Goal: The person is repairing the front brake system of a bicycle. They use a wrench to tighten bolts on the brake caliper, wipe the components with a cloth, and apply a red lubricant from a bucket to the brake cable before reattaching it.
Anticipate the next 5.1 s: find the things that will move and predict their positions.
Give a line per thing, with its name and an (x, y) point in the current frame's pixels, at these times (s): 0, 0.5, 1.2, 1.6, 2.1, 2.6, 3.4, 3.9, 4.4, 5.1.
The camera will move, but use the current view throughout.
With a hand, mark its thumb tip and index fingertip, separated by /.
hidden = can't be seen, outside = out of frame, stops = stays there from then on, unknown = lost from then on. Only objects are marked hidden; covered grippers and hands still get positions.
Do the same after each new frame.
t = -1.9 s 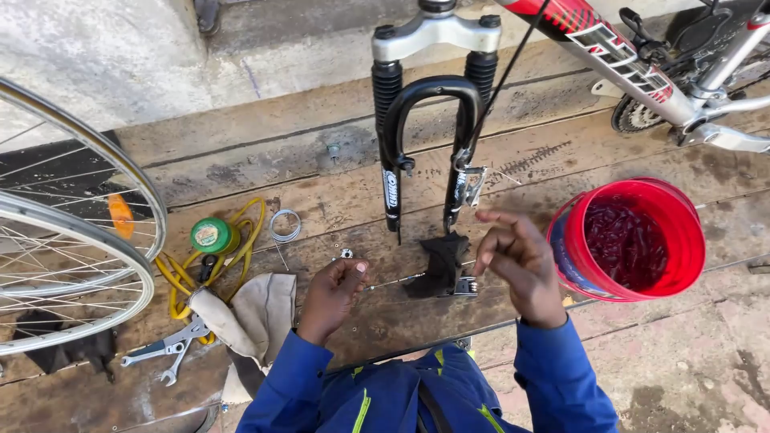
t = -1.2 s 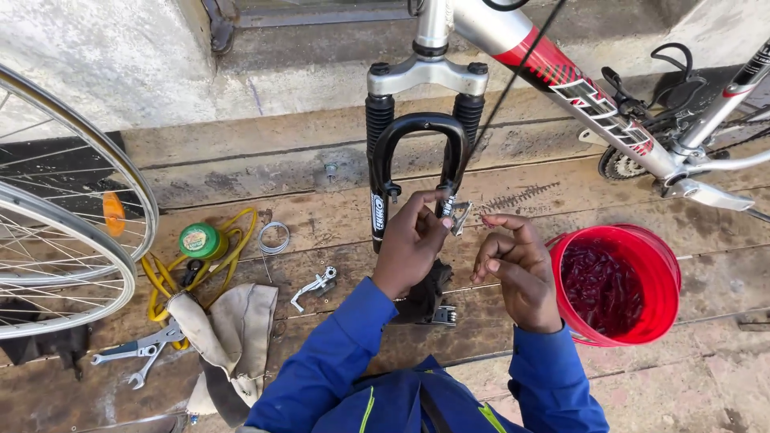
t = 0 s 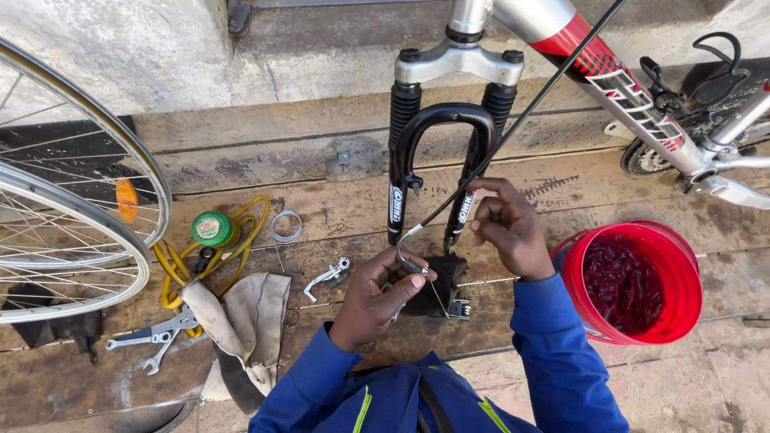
silver brake arm with attached cable: (407, 274) (385, 274) (380, 271) (379, 271) (386, 268) (392, 266) (381, 266) (382, 266) (385, 267) (389, 267)
left hand: (423, 276)/(429, 263) (400, 275)/(407, 271) (394, 274)/(394, 264) (392, 273)/(393, 262) (400, 271)/(399, 262) (403, 270)/(404, 261) (392, 271)/(392, 259) (395, 270)/(396, 260) stops
right hand: (475, 227)/(469, 188) (429, 233)/(423, 180) (420, 224)/(420, 182) (423, 225)/(418, 185) (410, 233)/(410, 179) (456, 238)/(476, 180) (423, 217)/(402, 184) (452, 235)/(450, 189) (483, 233)/(490, 204) (464, 223)/(468, 186)

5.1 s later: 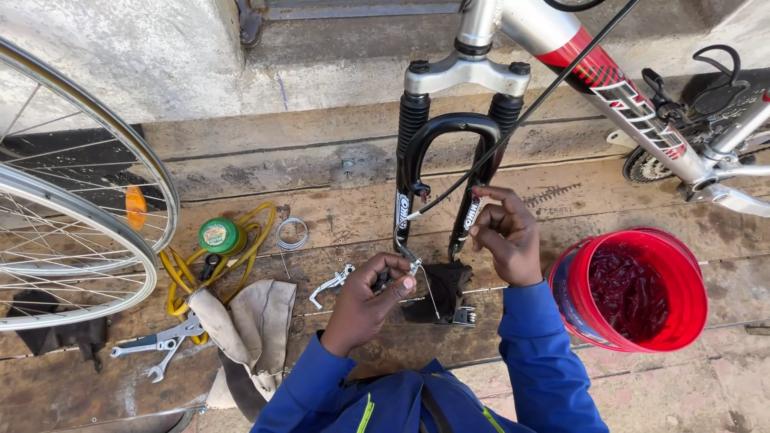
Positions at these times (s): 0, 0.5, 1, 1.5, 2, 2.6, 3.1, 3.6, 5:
silver brake arm with attached cable: (398, 273) (393, 273) (388, 273) (409, 260) (433, 260) (460, 265) (469, 257) (475, 250) (481, 264)
small black wiping cloth: (439, 292) (439, 292) (439, 292) (439, 292) (451, 290) (489, 303) (507, 300) (506, 292) (535, 294)
left hand: (407, 278)/(407, 268) (402, 275)/(403, 265) (397, 274)/(398, 264) (413, 267)/(412, 252) (433, 270)/(433, 253) (460, 268)/(461, 260) (473, 256)/(478, 258) (466, 259)/(484, 276) (487, 304)/(480, 266)
right hand: (472, 230)/(475, 193) (424, 249)/(426, 193) (413, 268)/(406, 242) (442, 264)/(432, 248) (460, 298)/(471, 294) (494, 301)/(492, 304) (468, 280)/(482, 286) (478, 267)/(489, 273) (503, 282)/(500, 253)

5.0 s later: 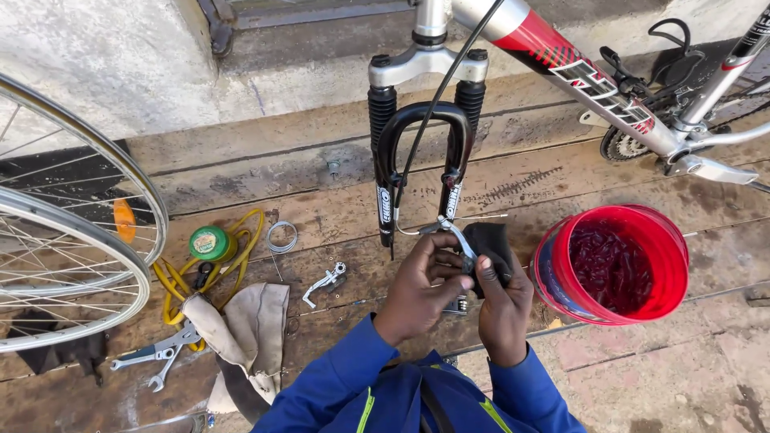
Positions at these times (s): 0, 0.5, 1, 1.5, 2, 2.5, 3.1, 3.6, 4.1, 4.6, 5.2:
silver brake arm with attached cable: (461, 244) (446, 235) (443, 241) (458, 251) (436, 246) (425, 260) (431, 266) (443, 212) stops
small black wiping cloth: (488, 251) (485, 259) (458, 263) (509, 266) (481, 277) (466, 287) (524, 247) (497, 260) (441, 236) (413, 239) (427, 259)
left hand: (469, 282)/(460, 247) (458, 266)/(440, 244) (444, 262)/(439, 232) (454, 264)/(444, 240) (435, 253)/(445, 237) (436, 249)/(448, 247) (431, 249)/(444, 246) (421, 244)/(423, 232) (438, 233)/(442, 211) (408, 213)/(426, 242) (408, 231)/(421, 252)
right hand: (481, 259)/(479, 232) (484, 265)/(481, 259) (461, 276)/(461, 267) (518, 249)/(511, 255) (447, 278)/(466, 268) (462, 278)/(456, 266) (522, 237)/(535, 244) (514, 268)/(522, 234) (414, 333)/(461, 241) (498, 309)/(457, 231) (463, 259)/(456, 231)

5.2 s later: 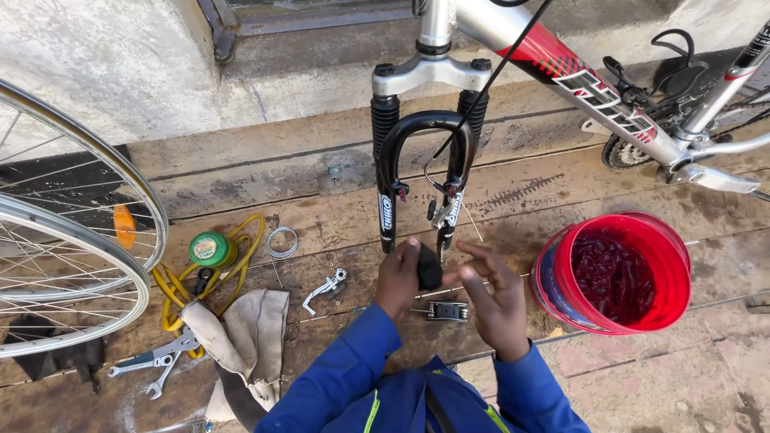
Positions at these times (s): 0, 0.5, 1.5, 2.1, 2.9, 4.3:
silver brake arm with attached cable: (445, 218) (445, 215) (466, 249) (466, 227) (469, 222) (471, 243)
small black wiping cloth: (427, 267) (427, 277) (428, 300) (428, 300) (445, 285) (476, 263)
left hand: (408, 238)/(421, 259) (418, 257)/(421, 250) (453, 262)/(463, 240) (461, 236)/(454, 223) (456, 238)/(443, 221) (468, 262)/(469, 246)
right hand: (464, 268)/(457, 240) (442, 212)/(442, 219) (480, 249)/(510, 250) (468, 248)/(499, 207) (413, 316)/(417, 290) (465, 264)/(474, 270)

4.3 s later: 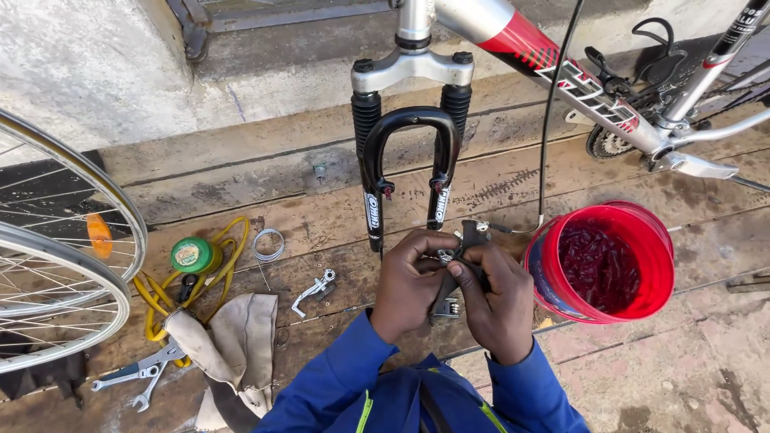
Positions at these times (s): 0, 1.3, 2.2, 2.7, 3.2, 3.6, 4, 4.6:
silver brake arm with attached cable: (461, 243) (439, 257) (443, 244) (435, 243) (433, 245) (434, 251) (428, 261) (455, 283)
small black wiping cloth: (467, 262) (520, 290) (450, 284) (443, 313) (452, 311) (443, 322) (457, 317) (466, 322)
left hand: (458, 261)/(459, 245) (450, 249)/(446, 227) (450, 239)/(453, 251) (426, 231)/(447, 251) (416, 215)/(439, 232) (415, 224)/(436, 239) (415, 226)/(449, 236) (456, 253)/(469, 267)
right hand: (455, 264)/(464, 269) (544, 273)/(546, 255) (454, 286)/(440, 283) (454, 281)/(448, 276) (468, 278)/(460, 275) (446, 288)/(443, 294) (471, 285)/(465, 296) (470, 252)/(466, 245)

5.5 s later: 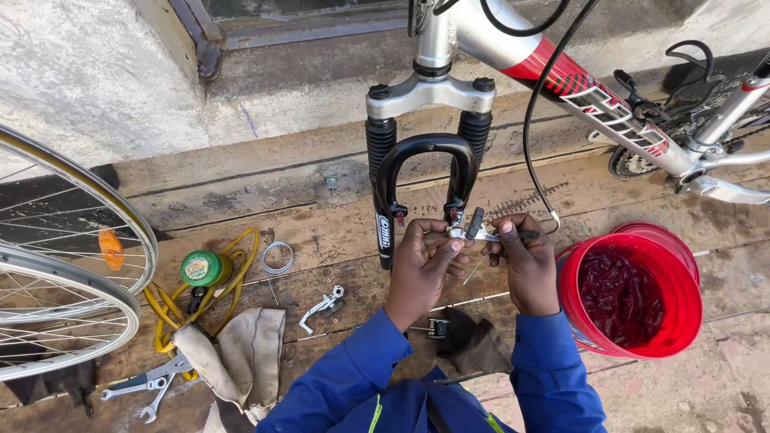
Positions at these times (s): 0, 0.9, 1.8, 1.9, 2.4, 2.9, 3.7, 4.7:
silver brake arm with attached cable: (475, 232) (481, 215) (478, 209) stops
left hand: (456, 241)/(444, 226) (456, 232)/(446, 228) (453, 229)/(446, 224) (454, 228)/(446, 225) (450, 222)/(439, 197) (455, 226)/(442, 201) (453, 225)/(442, 205) (455, 225)/(450, 222)
right hand: (507, 223)/(495, 226) (502, 212)/(509, 195) (501, 202)/(510, 181) (501, 202)/(512, 179) (491, 208)/(515, 176) (491, 210)/(491, 199) (489, 200)/(484, 193) (491, 194)/(486, 192)

